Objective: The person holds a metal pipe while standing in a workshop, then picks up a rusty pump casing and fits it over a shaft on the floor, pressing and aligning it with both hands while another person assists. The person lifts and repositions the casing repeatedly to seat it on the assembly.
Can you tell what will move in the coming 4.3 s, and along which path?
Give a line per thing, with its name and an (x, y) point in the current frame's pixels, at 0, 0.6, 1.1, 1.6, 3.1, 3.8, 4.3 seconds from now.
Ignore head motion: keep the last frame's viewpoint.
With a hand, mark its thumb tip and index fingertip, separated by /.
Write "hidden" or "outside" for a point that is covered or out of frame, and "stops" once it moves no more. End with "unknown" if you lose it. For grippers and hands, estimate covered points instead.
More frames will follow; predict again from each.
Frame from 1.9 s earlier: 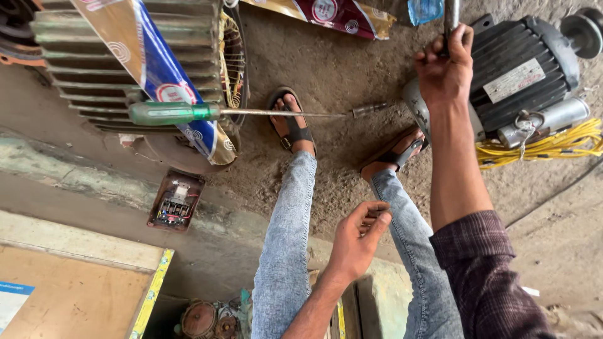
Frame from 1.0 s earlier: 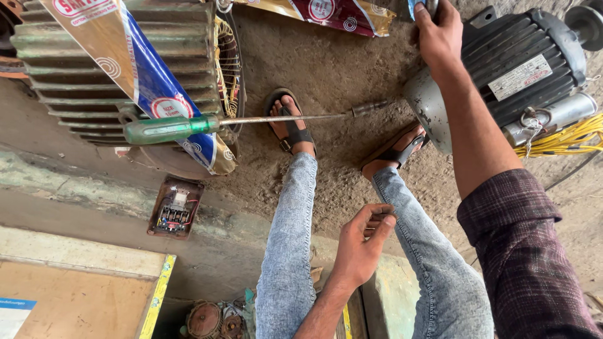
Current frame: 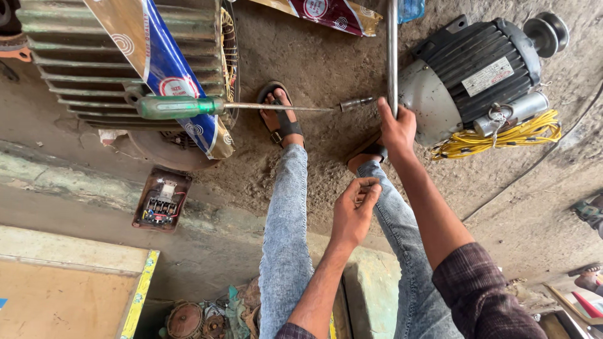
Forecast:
long steel pipe with flanged end: (392, 52) (407, 77) (402, 94) (411, 125) (443, 220) stops
left hand: (376, 187)/(375, 182) (387, 186)/(388, 183) (391, 185)/(391, 180) (383, 186)/(382, 183) (415, 250)/(400, 242) (410, 248)/(396, 240) (409, 247)/(394, 239)
right hand: (380, 102)/(382, 121) (394, 126)/(393, 142) (393, 139)/(394, 152) (404, 176)/(406, 192) (429, 265)/(419, 276) stops

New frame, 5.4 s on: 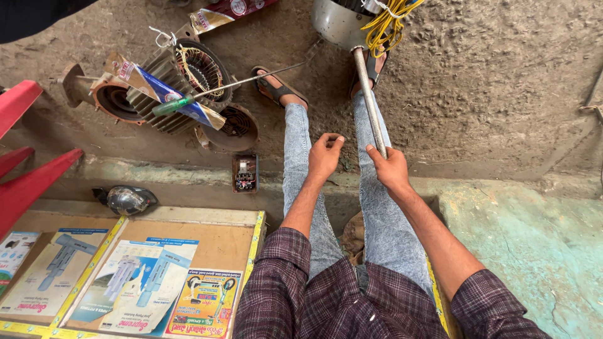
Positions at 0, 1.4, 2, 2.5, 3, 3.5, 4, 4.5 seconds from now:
long steel pipe with flanged end: (370, 105) (360, 97) (346, 95) (315, 101) (312, 95) stops
left hand: (343, 136)/(339, 135) (324, 133)/(323, 134) (310, 124)/(312, 125) (292, 134)/(295, 135) (295, 131)/(300, 132) stops
right hand: (369, 146)/(372, 161) (366, 137)/(377, 151) (362, 131)/(377, 142) (333, 135)/(347, 145) (331, 131)/(345, 140) stops

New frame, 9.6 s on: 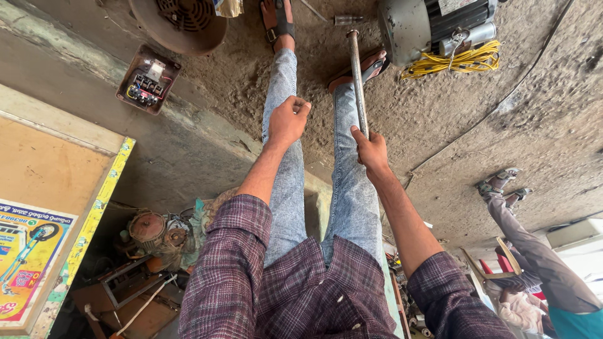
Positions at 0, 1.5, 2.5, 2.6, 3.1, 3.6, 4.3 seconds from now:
long steel pipe with flanged end: (359, 87) (359, 87) (358, 87) (358, 88) (352, 91) (360, 98) (368, 25)
left hand: (309, 105)/(304, 107) (309, 106)/(304, 108) (310, 106)/(305, 108) (308, 107)/(304, 108) (303, 108)/(298, 108) (318, 111)/(311, 110) (339, 92)/(337, 93)
right hand: (353, 128)/(358, 143) (353, 128)/(357, 144) (351, 129)/(356, 143) (351, 129)/(355, 143) (345, 131)/(346, 146) (350, 135)/(349, 150) (366, 64)/(364, 76)

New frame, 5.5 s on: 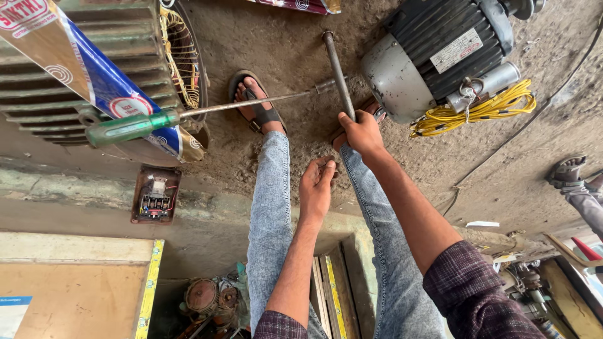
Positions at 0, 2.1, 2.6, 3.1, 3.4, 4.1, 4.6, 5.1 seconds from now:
long steel pipe with flanged end: (340, 80) (362, 87) stops
rusty round pump casing: hidden hidden hidden outside (342, 42) (454, 237) (475, 268) (456, 267)
left hand: (331, 165)/(333, 161) (318, 173)/(322, 167) (316, 175)/(320, 168) (324, 176)/(327, 169) (322, 166)/(324, 162) (409, 213)/(387, 184) (454, 274)/(411, 223) (427, 258)/(397, 216)

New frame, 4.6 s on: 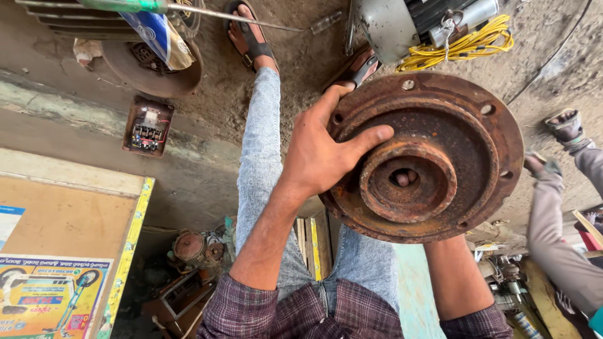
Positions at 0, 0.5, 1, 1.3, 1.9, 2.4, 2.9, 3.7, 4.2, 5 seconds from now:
rusty round pump casing: (420, 158) (407, 166) (383, 155) (385, 135) (410, 107) (406, 81) (408, 61) (409, 74) (399, 87) (364, 55)
left hand: (391, 132)/(362, 96) (375, 135)/(357, 110) (345, 113)/(346, 101) (341, 99)/(346, 91) (349, 77)/(340, 63) (353, 57)/(328, 55) (343, 42)/(327, 39) (335, 59)/(333, 50) (338, 66)/(339, 59) (305, 36)/(314, 33)
right hand: (424, 157)/(412, 145) (425, 163)/(414, 148) (432, 179)/(425, 162) (405, 138)/(398, 119) (418, 121)/(411, 101) (417, 101)/(410, 80) (427, 85)/(420, 63) (416, 97)/(410, 73) (419, 98)/(408, 79) (414, 28)/outside

